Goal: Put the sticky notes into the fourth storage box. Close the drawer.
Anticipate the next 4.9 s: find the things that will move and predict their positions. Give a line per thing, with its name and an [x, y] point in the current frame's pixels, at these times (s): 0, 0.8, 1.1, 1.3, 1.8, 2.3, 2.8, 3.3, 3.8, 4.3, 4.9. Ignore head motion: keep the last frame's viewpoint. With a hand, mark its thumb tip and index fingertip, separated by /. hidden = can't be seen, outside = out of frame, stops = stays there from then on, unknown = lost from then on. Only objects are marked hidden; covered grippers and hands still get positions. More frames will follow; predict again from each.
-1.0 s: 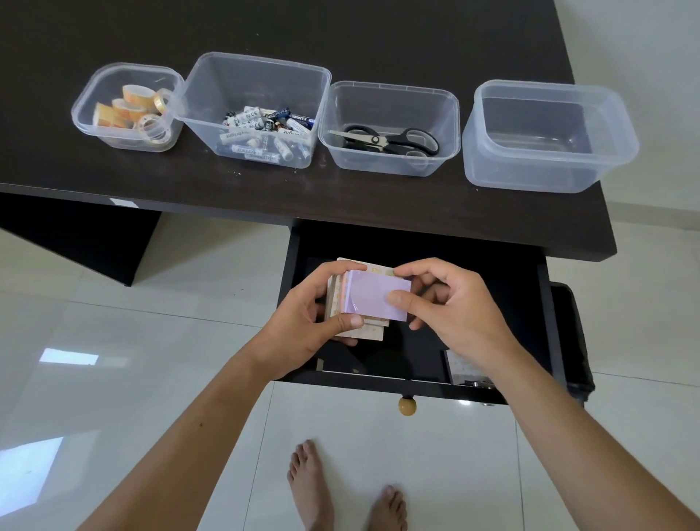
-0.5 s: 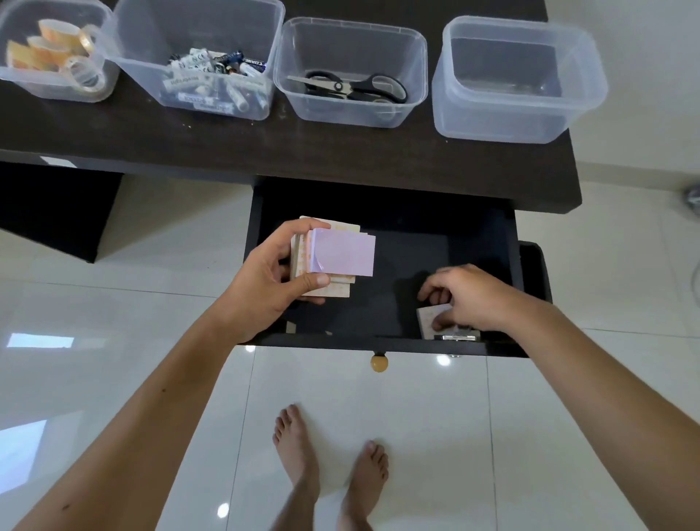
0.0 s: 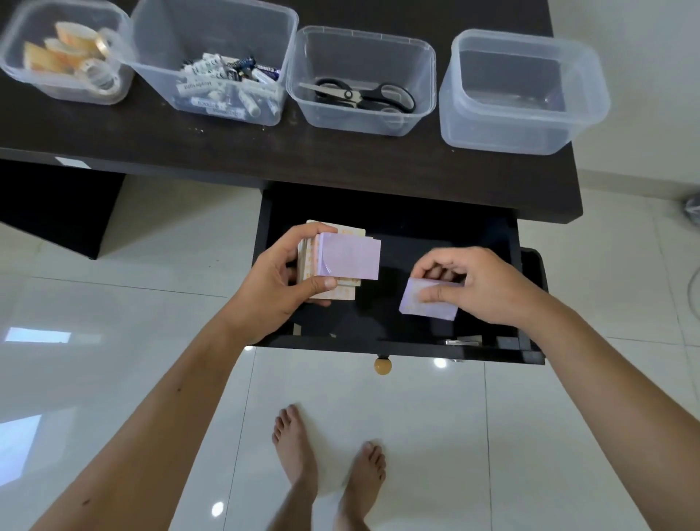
stack of pastel sticky notes: [337, 261] [318, 255] [293, 231] [311, 203] [492, 118] [551, 60] [495, 118] [488, 124] [512, 101] stops
small lilac sticky note pad: [430, 299] [329, 231] [291, 201] [314, 157] [552, 53] [602, 10] [516, 81] [503, 95] [528, 70] [525, 75] [525, 75]
left hand: [332, 283]/[331, 236] [313, 266]/[305, 211] [274, 242]/[264, 186] [285, 209]/[275, 121] [533, 48]/[487, 27] [589, 10]/outside [517, 81]/[487, 80] [500, 88]/[465, 81] [510, 60]/[496, 44] [384, 270]/[394, 257] [307, 343]/[310, 332]
right hand: [421, 295]/[415, 284] [324, 224]/[324, 210] [293, 198]/[308, 160] [324, 146]/[303, 157] [566, 39]/[549, 36] outside/[592, 13] [533, 70]/[529, 72] [524, 80]/[523, 85] [565, 52]/[572, 42] [487, 263]/[493, 236] [425, 354]/[432, 342]

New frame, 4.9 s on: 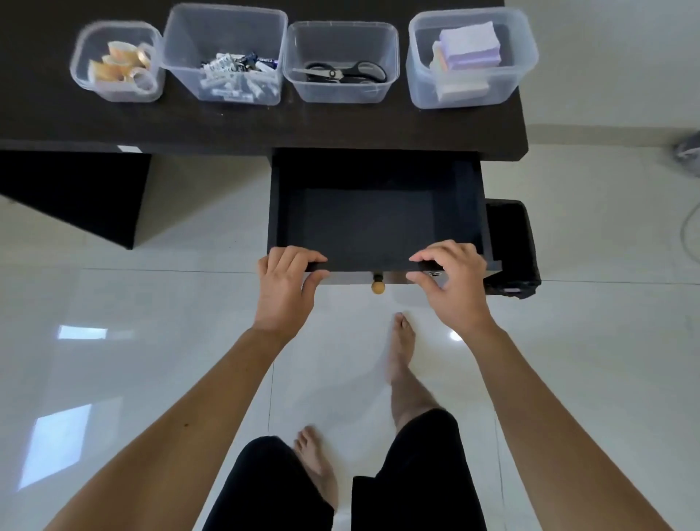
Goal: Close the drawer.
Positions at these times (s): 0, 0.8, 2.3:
black drawer with wooden knob: [378, 219] [374, 183] [372, 169]
left hand: [317, 271]/[318, 263] [322, 185]/[308, 130] [326, 149]/[315, 140]
right hand: [408, 272]/[414, 263] [403, 186]/[430, 137] [416, 156]/[421, 139]

